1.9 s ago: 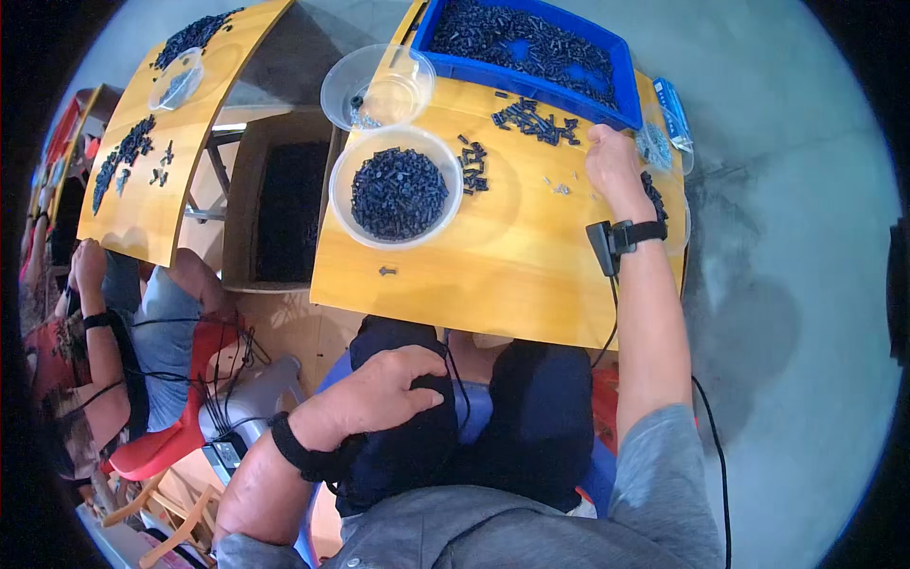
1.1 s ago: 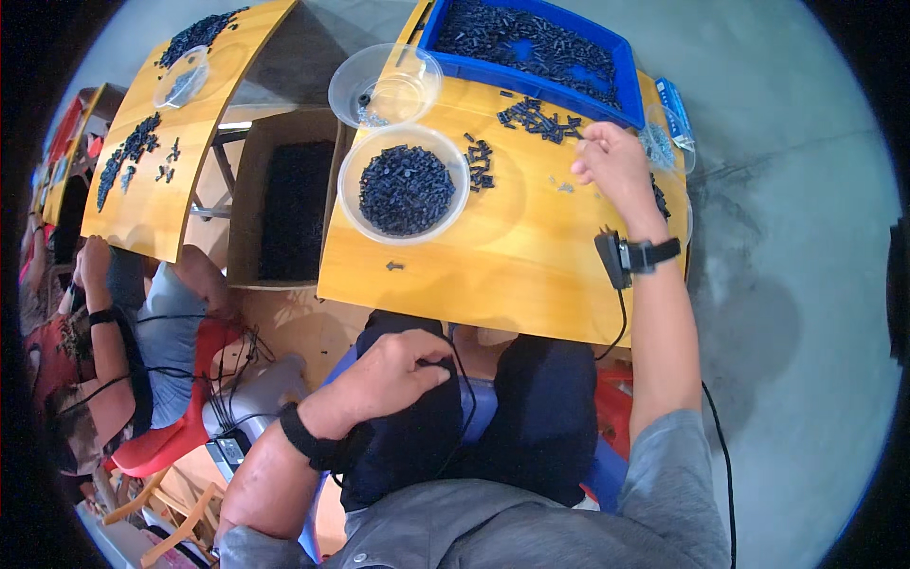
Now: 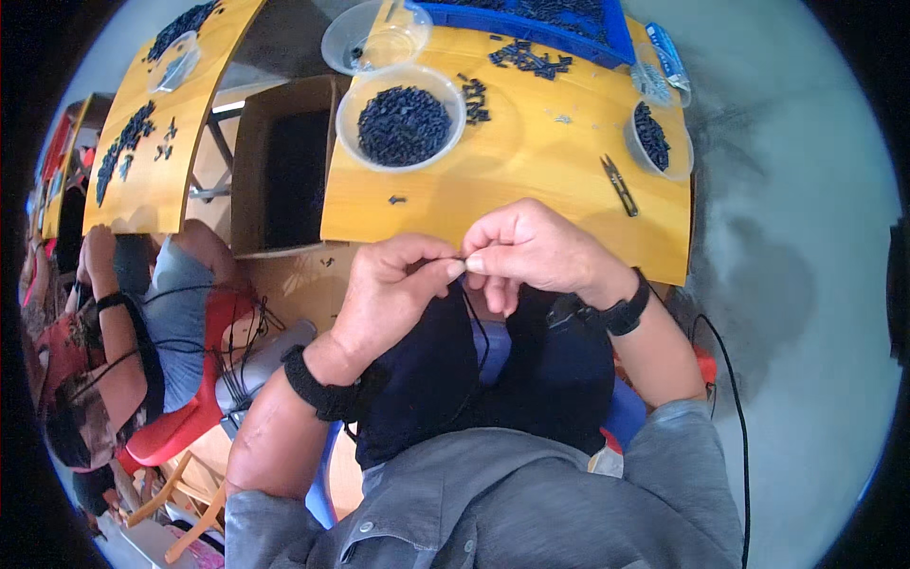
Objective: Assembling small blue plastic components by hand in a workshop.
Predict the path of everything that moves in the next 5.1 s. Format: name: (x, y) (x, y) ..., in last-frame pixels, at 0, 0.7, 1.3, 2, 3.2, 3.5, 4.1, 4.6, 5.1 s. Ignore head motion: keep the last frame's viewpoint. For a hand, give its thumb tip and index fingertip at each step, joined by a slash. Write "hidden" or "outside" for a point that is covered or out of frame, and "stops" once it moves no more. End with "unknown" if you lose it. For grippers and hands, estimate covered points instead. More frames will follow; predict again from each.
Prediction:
small dark blue plastic housing: (464, 262) (448, 259) (454, 257) (464, 250) (464, 249) (463, 257) (459, 270) (466, 285) (460, 279)
tiny silver metal insert: hidden hidden hidden (478, 237) (463, 247) (462, 255) (461, 269) (467, 283) (465, 277)
left hand: (455, 266)/(458, 262) (445, 267)/(450, 259) (449, 268)/(454, 258) (461, 262)/(468, 249) (462, 258)/(468, 253) (461, 261)/(472, 260) (455, 278)/(463, 275) (460, 293)/(463, 288) (455, 287)/(456, 281)
right hand: (473, 260)/(469, 271) (541, 136)/(542, 134) (556, 114)/(555, 114) (491, 231)/(484, 238) (477, 250)/(474, 246) (481, 262)/(470, 254) (496, 195)/(492, 193) (551, 76)/(544, 66) (547, 74)/(536, 66)

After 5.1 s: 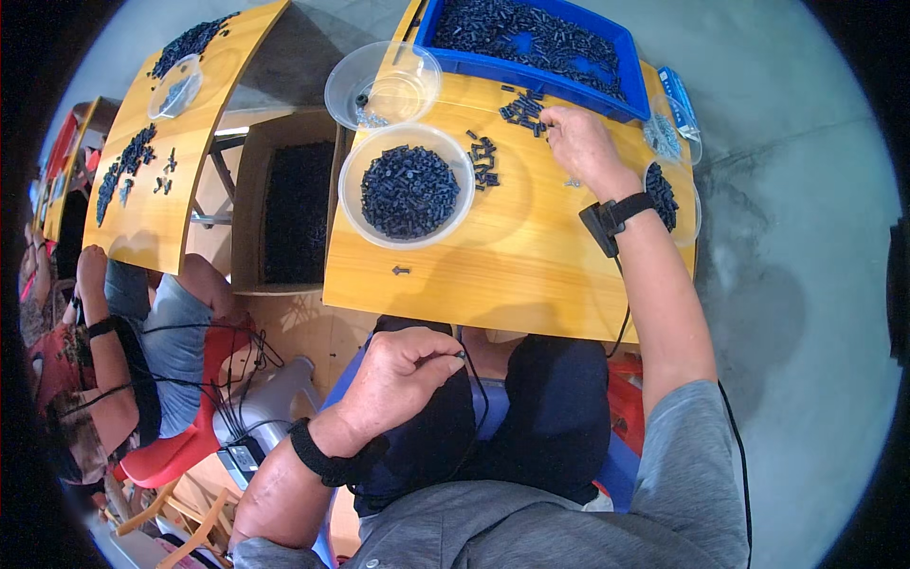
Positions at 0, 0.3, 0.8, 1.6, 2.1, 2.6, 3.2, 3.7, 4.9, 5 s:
small dark blue plastic housing: (461, 356) (459, 353) (461, 349) (480, 343) (477, 346) (475, 350) (477, 360) (479, 354) hidden hidden
tiny silver metal insert: (466, 356) (465, 353) (463, 347) (481, 342) hidden hidden hidden hidden hidden hidden
small dark blue plastic plug: hidden hidden hidden (505, 326) (486, 341) (481, 346) (479, 357) (482, 349) hidden hidden
left hand: (455, 364)/(457, 357) (453, 363)/(455, 356) (457, 358)/(461, 351) (471, 355)/(480, 341) (470, 357)/(481, 345) (472, 359)/(483, 351) (472, 362)/(483, 362) (476, 365)/(488, 365) (460, 362)/(481, 351) (456, 361)/(476, 348)
right hand: (556, 130)/(545, 120) (528, 123)/(522, 118) (525, 121)/(525, 116) (519, 326)/(509, 316) (502, 339)/(491, 329) (498, 343)/(488, 339) (492, 355)/(480, 352) (496, 361)/(489, 349) (459, 328)/(468, 381) (456, 330)/(458, 381)

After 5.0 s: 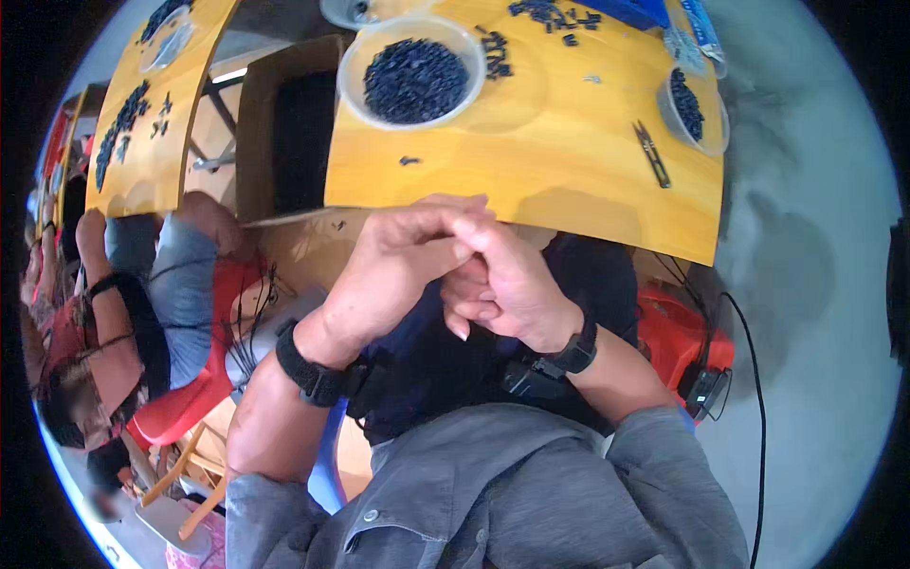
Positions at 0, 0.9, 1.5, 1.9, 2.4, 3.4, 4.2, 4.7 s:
small dark blue plastic housing: hidden (564, 41) (569, 36) (544, 102) (480, 223) (474, 249) (471, 239) (463, 223)
left hand: (464, 248)/(486, 233) (460, 287)/(466, 251) (461, 280)/(465, 246) (455, 241)/(461, 212) (473, 227)/(481, 212) (468, 253)/(478, 256) (464, 247)/(472, 243) (460, 230)/(467, 222)
right hand: (462, 210)/(467, 270) (610, 52)/(612, 50) (570, 46)/(569, 39) (554, 106)/(541, 102) (496, 221)/(481, 219) (556, 137)/(549, 132) (603, 66)/(604, 65) (553, 115)/(539, 112)

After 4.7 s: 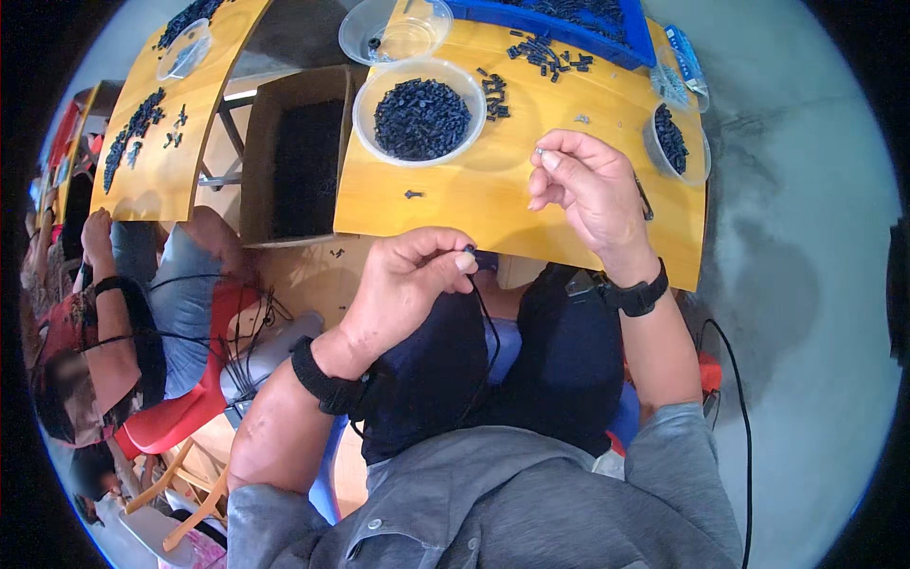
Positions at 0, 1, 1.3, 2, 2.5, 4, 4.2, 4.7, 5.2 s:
small dark blue plastic housing: (469, 250) (479, 258) (475, 252) (476, 264) (481, 278) (474, 276) (473, 275) (470, 267) (467, 267)
tiny silver metal insert: (539, 151) (482, 257) (478, 251) (480, 267) (482, 278) (475, 276) (474, 275) (472, 267) (469, 267)
small dark blue plastic plug: hidden hidden hidden hidden hidden hidden hidden (521, 103) (517, 133)
left hand: (465, 257)/(472, 249) (477, 265)/(484, 259) (474, 260)/(481, 255) (472, 271)/(482, 268) (474, 288)/(480, 286) (467, 286)/(470, 280) (465, 284)/(469, 279) (464, 279)/(470, 274) (463, 277)/(469, 272)
right hand: (553, 152)/(541, 149) (498, 251)/(491, 252) (491, 250)/(487, 250) (492, 269)/(485, 262) (575, 91)/(569, 90) (512, 93)/(518, 101) (520, 94)/(524, 100) stops

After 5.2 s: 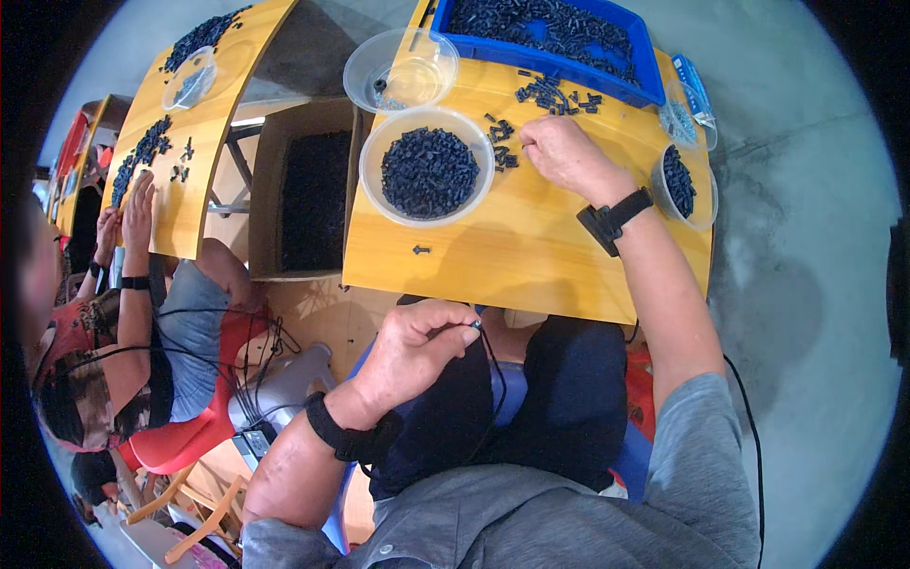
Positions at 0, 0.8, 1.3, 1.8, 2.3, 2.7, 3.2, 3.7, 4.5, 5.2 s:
small dark blue plastic housing: (475, 326) (483, 312) (484, 310) (483, 313) (491, 324) (497, 339) (507, 352) (497, 327) (499, 346) (495, 340)
small dark blue plastic plug: (525, 183) (512, 278) (491, 301) (490, 304) (496, 317) (498, 334) (510, 347) (502, 320) (502, 342) hidden
left hand: (471, 335)/(477, 330) (480, 320)/(487, 309) (479, 320)/(489, 310) (481, 321)/(490, 313) (485, 329)/(495, 332) (491, 346)/(501, 348) (502, 360)/(513, 354) (492, 346)/(497, 334) (493, 352)/(508, 356) (493, 369)/(511, 332)
right hand: (533, 145)/(532, 147) (523, 273)/(516, 262) (504, 304)/(493, 295) (503, 303)/(495, 295) (505, 314)/(498, 306) (502, 336)/(496, 328) (519, 348)/(506, 341) (534, 288)/(500, 343) (498, 307)/(512, 373) (490, 318)/(492, 356)

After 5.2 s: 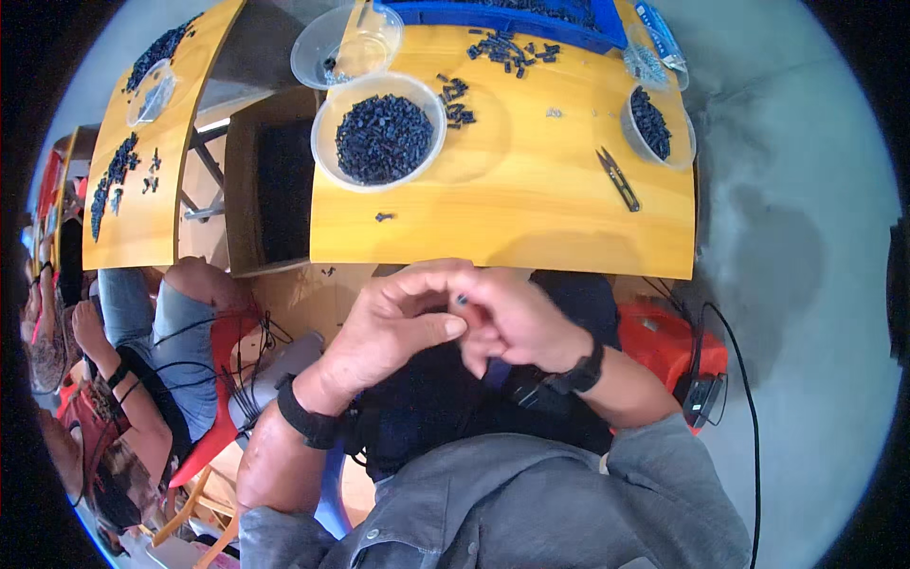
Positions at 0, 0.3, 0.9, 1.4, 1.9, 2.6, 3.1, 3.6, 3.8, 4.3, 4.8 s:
small dark blue plastic housing: hidden hidden hidden hidden (464, 191) (443, 283) (448, 307) (444, 296) (444, 295) (446, 297) (445, 271)
tiny silver metal insert: hidden hidden hidden hidden hidden hidden hidden hidden hidden (549, 111) (489, 207)
left hand: (462, 331)/(478, 290) (446, 320)/(448, 279) (446, 333)/(448, 296) (445, 326)/(448, 293) (424, 271)/(425, 240) (441, 291)/(446, 286) (447, 315)/(445, 320) (438, 301)/(445, 303) (438, 303)/(446, 300) (440, 303)/(448, 299) (438, 279)/(446, 268)
right hand: (455, 278)/(462, 318) (649, 116)/(657, 138) (527, 75)/(541, 79) (525, 75)/(534, 76) (481, 190)/(473, 194) (455, 289)/(457, 286) (455, 314)/(452, 310) (555, 117)/(549, 109) (553, 117)/(548, 112) (560, 105)/(556, 103) (501, 202)/(491, 203)

